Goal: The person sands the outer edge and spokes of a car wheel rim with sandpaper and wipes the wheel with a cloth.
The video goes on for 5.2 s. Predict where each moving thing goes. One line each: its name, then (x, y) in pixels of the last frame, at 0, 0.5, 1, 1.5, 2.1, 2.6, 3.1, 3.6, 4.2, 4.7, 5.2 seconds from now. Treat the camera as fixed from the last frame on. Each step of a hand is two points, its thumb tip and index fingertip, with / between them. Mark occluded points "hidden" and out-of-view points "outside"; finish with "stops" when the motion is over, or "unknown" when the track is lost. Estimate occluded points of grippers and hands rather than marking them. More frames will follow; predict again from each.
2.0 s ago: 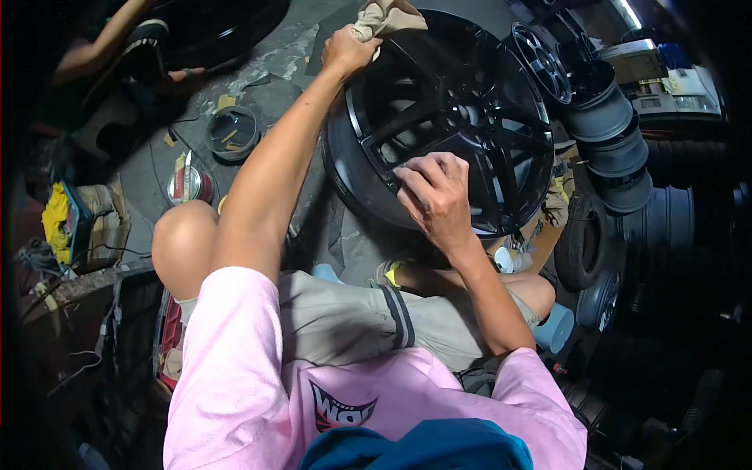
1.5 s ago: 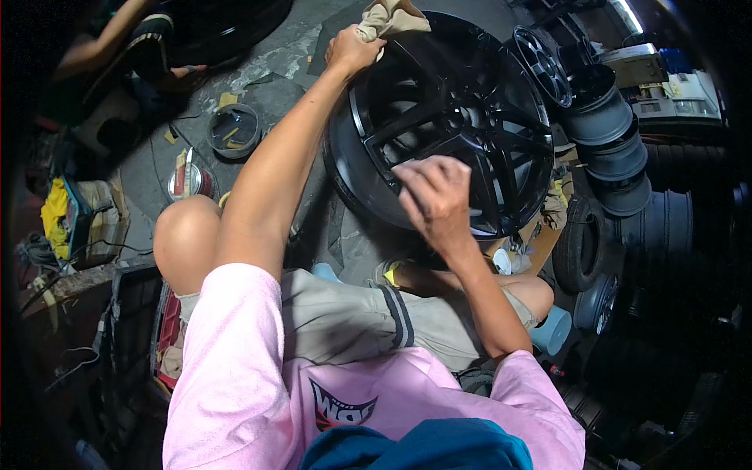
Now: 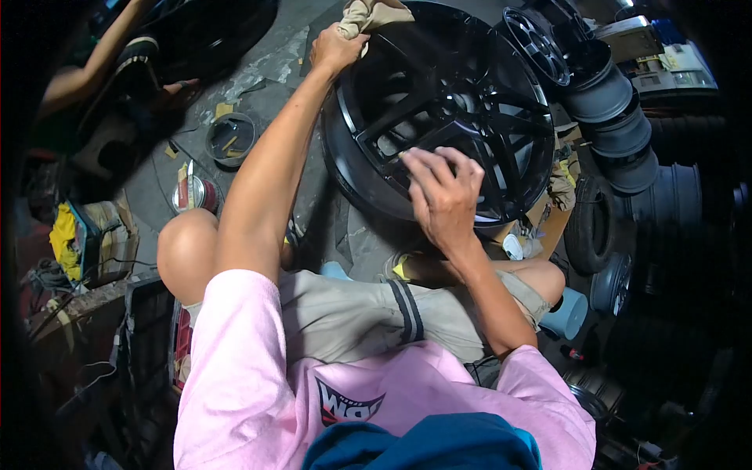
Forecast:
beige cloth: (372, 16) (372, 16) (372, 15) (371, 17) (371, 16) (371, 16) (371, 17) (378, 19) (388, 129) (374, 236) (324, 195)
yellow-backed sandpaper piece: hidden (396, 160) (389, 165) (382, 170) (396, 157) (405, 154) (399, 159) (378, 170) (434, 170) (472, 172) (460, 169)
left hand: (369, 35)/(347, 28) (369, 37)/(348, 30) (368, 35)/(347, 29) (366, 36)/(346, 28) (367, 36)/(348, 29) (367, 37)/(348, 31) (365, 36)/(347, 29) (359, 43)/(348, 17) (352, 175)/(406, 146) (377, 264)/(356, 252) (361, 237)/(397, 176)
right hand: (417, 184)/(409, 156) (411, 187)/(403, 158) (392, 201)/(383, 171) (389, 197)/(385, 170) (405, 184)/(402, 156) (413, 179)/(410, 149) (406, 186)/(403, 157) (392, 200)/(382, 173) (526, 161)/(521, 150) (460, 161)/(463, 160) (449, 163)/(463, 162)

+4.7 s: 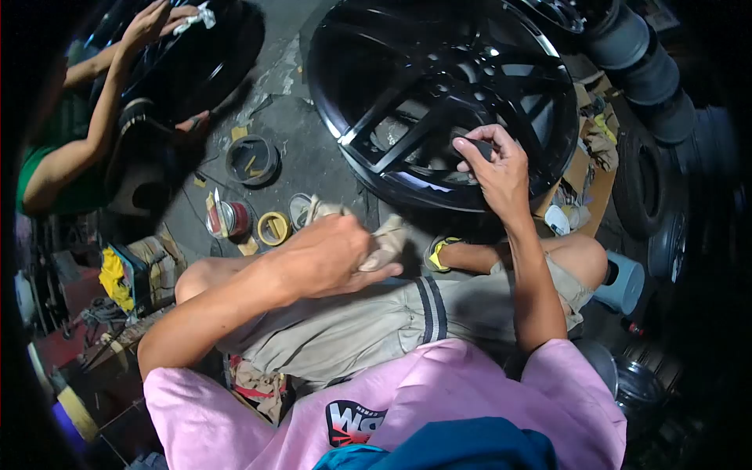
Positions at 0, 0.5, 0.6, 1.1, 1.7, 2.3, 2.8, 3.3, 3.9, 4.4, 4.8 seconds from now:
beige cloth: (374, 241) (316, 209) (322, 203) (324, 185) (302, 212) (298, 245) (305, 240) stops
yellow-backed sandpaper piece: (476, 150) (463, 150) (464, 151) (455, 150) (444, 147) (414, 141) (415, 142) (402, 156) (397, 160) (402, 154) (395, 161)
left hand: (379, 269)/(357, 260) (360, 244)/(386, 175) (357, 239)/(384, 168) (357, 220)/(390, 148) (363, 223)/(373, 176) (351, 281)/(349, 270) (358, 273)/(355, 267) (354, 282)/(353, 275) stops
right hand: (459, 142)/(465, 138) (449, 146)/(465, 141) (449, 147)/(465, 142) (449, 150)/(458, 143) (446, 154)/(458, 161) (416, 158)/(421, 147) (412, 163)/(401, 140) (403, 175)/(384, 151) (391, 181)/(378, 157) (399, 176)/(385, 154) (393, 183)/(379, 162)

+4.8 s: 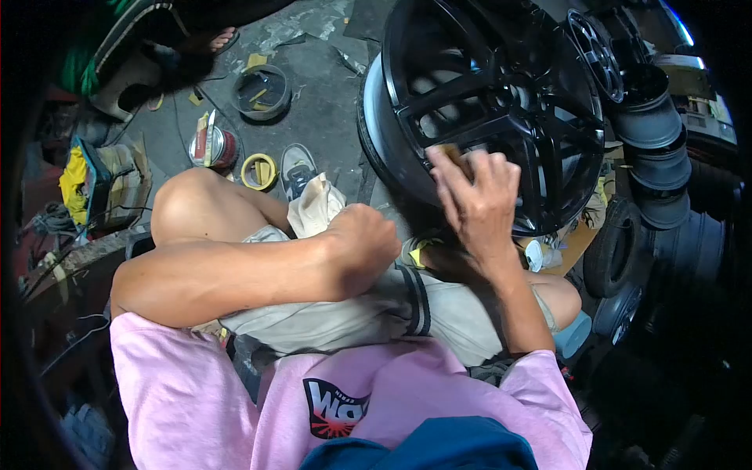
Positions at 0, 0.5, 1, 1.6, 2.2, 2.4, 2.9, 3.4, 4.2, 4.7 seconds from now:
yellow-backed sandpaper piece: (450, 155) (445, 157) (451, 151) (437, 154) (452, 151) (434, 158) (458, 148) (467, 145) (446, 149) (446, 158)
right hand: (438, 176)/(436, 150) (434, 180)/(433, 155) (449, 178)/(445, 148) (442, 184)/(434, 153) (443, 178)/(440, 148) (426, 184)/(431, 156) (454, 180)/(450, 143) (461, 173)/(462, 141) (444, 180)/(438, 147) (440, 180)/(436, 152)

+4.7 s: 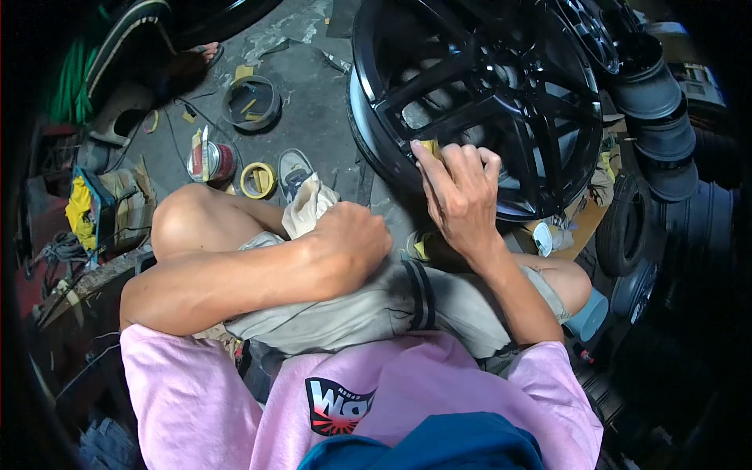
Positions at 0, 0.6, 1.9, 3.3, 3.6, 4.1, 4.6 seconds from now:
beige cloth: (308, 206) (309, 206) (434, 85) (316, 182) (320, 168) (320, 177) (297, 195)
yellow-backed sandpaper piece: (429, 148) (448, 135) (566, 129) (539, 126) (501, 118) stops
left hand: (358, 252)/(356, 249) (361, 254)/(355, 253) (480, 125)/(505, 104) (370, 227)/(408, 158) (354, 206)/(400, 138) (386, 183)/(431, 120) (360, 201)/(402, 133)
right hand: (425, 171)/(416, 143) (431, 159)/(437, 131) (539, 135)/(557, 116) (530, 122)/(541, 112) (502, 135)/(499, 103) (500, 134)/(497, 108) (498, 139)/(494, 109)

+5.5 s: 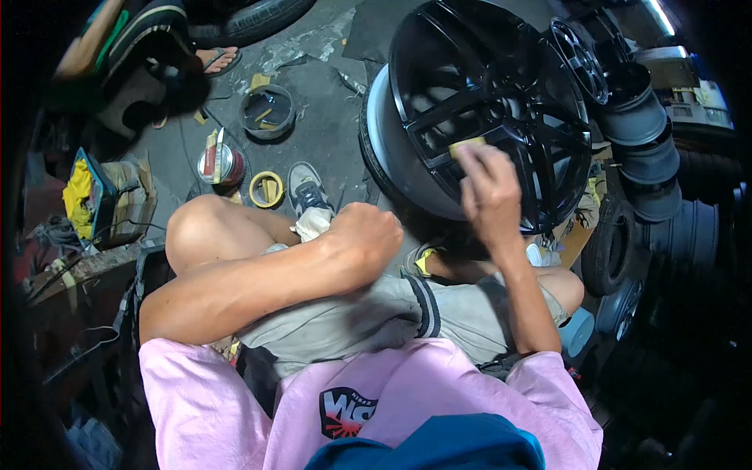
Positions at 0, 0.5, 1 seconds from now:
beige cloth: (313, 224) (316, 215) (358, 227)
yellow-backed sandpaper piece: (466, 148) (438, 166) (397, 61)
left hand: (377, 242)/(376, 232) (380, 247)/(376, 227) (413, 266)/(411, 265)
right hand: (469, 181)/(463, 148) (434, 206)/(433, 175) (397, 89)/(392, 81)

